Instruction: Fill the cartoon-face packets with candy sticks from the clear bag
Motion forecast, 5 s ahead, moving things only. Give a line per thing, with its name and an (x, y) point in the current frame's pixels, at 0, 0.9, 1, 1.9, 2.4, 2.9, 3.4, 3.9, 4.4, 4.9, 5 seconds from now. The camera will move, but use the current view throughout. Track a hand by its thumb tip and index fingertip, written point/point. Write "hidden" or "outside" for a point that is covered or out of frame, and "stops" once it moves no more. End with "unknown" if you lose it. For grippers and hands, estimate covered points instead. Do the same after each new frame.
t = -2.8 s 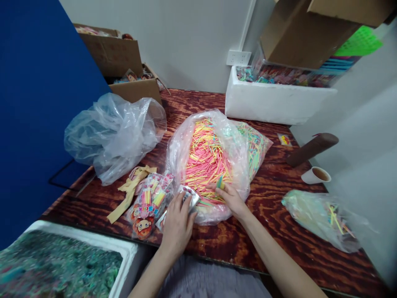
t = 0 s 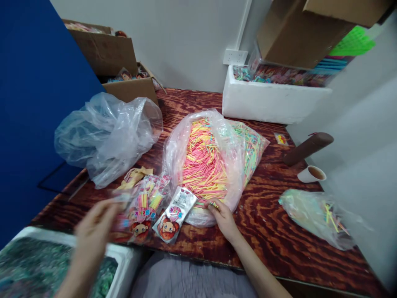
cartoon-face packet: (123, 214) (185, 215) (186, 215) (182, 216) (188, 221) (188, 219) (187, 220) (145, 205) (151, 198) (155, 201) (153, 202)
bunch of green and yellow candy sticks: (214, 204) (215, 201) (215, 201) (214, 202) (220, 181) (204, 194) (192, 217) (144, 202) (151, 191) stops
left hand: (142, 203)/(141, 202) (189, 206)/(192, 205) (188, 206)/(191, 206) (185, 206)/(188, 206) (192, 208)/(197, 210) (190, 208)/(194, 207) (187, 210)/(190, 208) (140, 202)/(142, 199) (150, 194)/(143, 181) (160, 199)/(156, 188) (164, 200)/(162, 188)
right hand: (208, 205)/(205, 208) (210, 203)/(206, 205) (210, 203)/(206, 205) (208, 205)/(204, 206) (218, 179)/(214, 181) (197, 200)/(195, 192) (196, 209)/(191, 208) (197, 206)/(192, 207) (215, 199)/(214, 199) (217, 192)/(215, 194) (217, 186)/(217, 190)

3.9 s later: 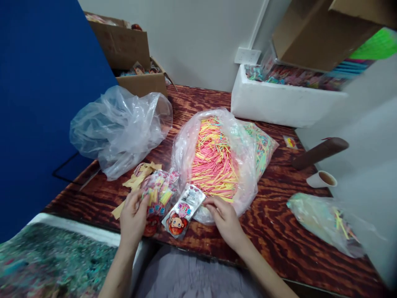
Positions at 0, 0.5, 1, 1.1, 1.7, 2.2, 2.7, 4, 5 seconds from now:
cartoon-face packet: (155, 199) (160, 192) (164, 196) (163, 196) (155, 202) stops
cartoon-face packet: (184, 211) (184, 211) (184, 211) (184, 211) (184, 211) (184, 211) (184, 211) (207, 210) (199, 231)
bunch of green and yellow candy sticks: (154, 196) (161, 186) stops
bunch of pink candy sticks: hidden hidden hidden hidden (220, 189) (225, 197) hidden (223, 204) (222, 204)
left hand: (152, 195)/(153, 193) (161, 188)/(154, 176) (172, 194)/(168, 183) (176, 195)/(174, 184) (215, 186)/(215, 170) (200, 199)/(203, 190) (227, 220)/(229, 197) (190, 199)/(185, 189) (191, 201)/(193, 190)
right hand: (209, 203)/(204, 203) (224, 198)/(222, 198) (226, 190)/(224, 192) (227, 185)/(226, 188) (215, 194)/(217, 196) (222, 198)/(221, 201) (219, 202)/(214, 202) stops

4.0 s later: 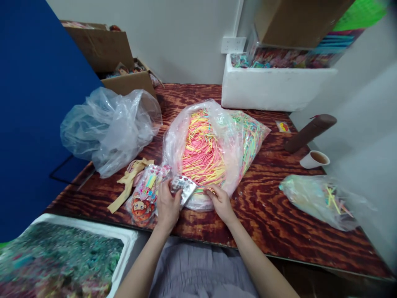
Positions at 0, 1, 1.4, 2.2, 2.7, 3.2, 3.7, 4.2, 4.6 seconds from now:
cartoon-face packet: (181, 191) (174, 203) (166, 209) (178, 223) (183, 219) (176, 221) (184, 218) (179, 221) (183, 220)
bunch of pink candy sticks: (211, 191) (210, 191) (208, 188) (206, 182) (201, 174) (211, 184) (213, 175) (205, 174) (200, 181)
left hand: (179, 189)/(173, 180) (178, 191)/(180, 180) (172, 188)/(176, 189) (184, 199)/(185, 207) (189, 196)/(191, 206) (183, 200)/(186, 208) (187, 200)/(190, 205) (185, 200)/(189, 206) (187, 200)/(192, 205)
right hand: (207, 190)/(203, 193) (207, 189)/(205, 191) (203, 173)/(199, 173) (204, 175)/(203, 174) (202, 163)/(202, 165) (208, 183)/(207, 185) (211, 170)/(210, 171) (203, 168)/(202, 169) (198, 173)/(194, 178)

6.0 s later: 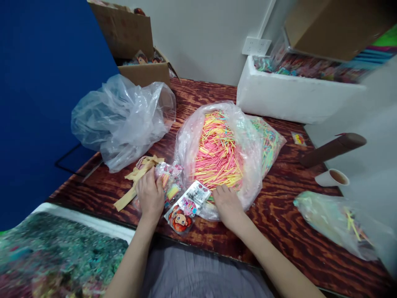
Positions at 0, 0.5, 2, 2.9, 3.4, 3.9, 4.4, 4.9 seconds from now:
cartoon-face packet: (162, 185) (159, 193) stops
cartoon-face packet: (187, 207) (187, 207) (195, 197) (187, 207) (191, 212) (191, 212) (192, 214) (197, 220)
bunch of multicolored candy sticks: hidden hidden (227, 199) (229, 200) (229, 200) (230, 199) (229, 188) (229, 177)
left hand: (160, 177)/(155, 168) (198, 207)/(201, 192) (192, 195)/(186, 183) (180, 185)/(180, 190) (193, 196)/(191, 200) (193, 200)/(193, 200) (193, 199)/(196, 200) (199, 203)/(202, 206)
right hand: (217, 198)/(214, 196) (227, 191)/(224, 194) (224, 199)/(221, 202) (224, 200)/(221, 203) (224, 199)/(220, 201) (225, 198)/(221, 200) (223, 184)/(218, 186) (222, 176)/(221, 176)

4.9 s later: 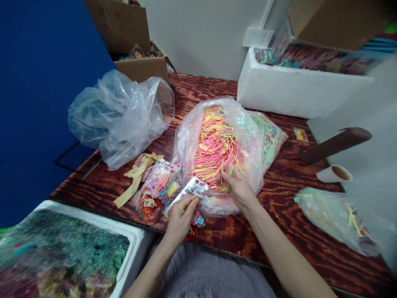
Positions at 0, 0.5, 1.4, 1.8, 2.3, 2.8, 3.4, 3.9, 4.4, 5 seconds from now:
cartoon-face packet: (195, 218) (200, 215) (180, 208) (161, 187) (155, 191) stops
cartoon-face packet: (186, 195) (186, 195) (186, 195) (186, 195) (186, 195) (186, 195) (186, 195) (186, 195) (197, 197) (199, 205)
bunch of multicolored candy sticks: (228, 174) (221, 184) (182, 202) (165, 182) (162, 179) stops
bunch of pink and yellow candy sticks: hidden hidden hidden hidden hidden (228, 172) (226, 182) (224, 190) stops
left hand: (197, 200)/(201, 204) (200, 201)/(204, 204) (173, 196)/(176, 193) (156, 174)/(158, 170) (196, 204)/(200, 192) (200, 202)/(200, 187) (227, 192)/(230, 175) (191, 198)/(189, 187) (188, 195)/(186, 186) (183, 192)/(186, 183)
right hand: (221, 173)/(220, 173) (217, 181)/(209, 187) (228, 191)/(221, 189) (220, 197)/(218, 196) (217, 194)/(215, 192) (226, 177)/(225, 182) (221, 193)/(216, 192) (224, 192)/(219, 192) (225, 189)/(219, 190) (225, 192)/(220, 194)

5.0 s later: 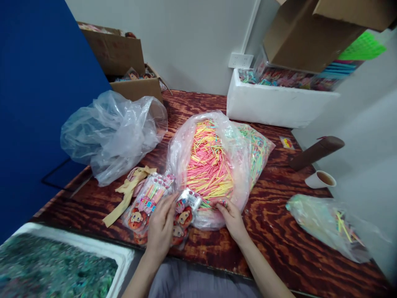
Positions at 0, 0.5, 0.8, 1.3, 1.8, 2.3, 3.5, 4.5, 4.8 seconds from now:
cartoon-face packet: (182, 219) (185, 229) (184, 227) (185, 215) (183, 221) (182, 217) (186, 226) (153, 197) (145, 205)
bunch of pink and yellow candy sticks: (220, 201) (220, 201) (220, 202) (220, 202) (218, 197) (217, 193) (193, 216) (156, 195) (153, 196)
left hand: (175, 205)/(179, 196) (185, 211)/(186, 212) (184, 212)/(185, 215) (189, 211)/(187, 216) (182, 210)/(185, 213) (182, 212)/(187, 214) (190, 214)/(194, 213) (151, 189)/(148, 180) (184, 213)/(188, 206)
right hand: (217, 203)/(213, 205) (218, 204)/(214, 205) (218, 204)/(214, 205) (217, 204)/(214, 205) (208, 205)/(206, 208) (214, 196)/(213, 200) (198, 211)/(192, 208) (215, 200)/(209, 202) (211, 191)/(207, 194)

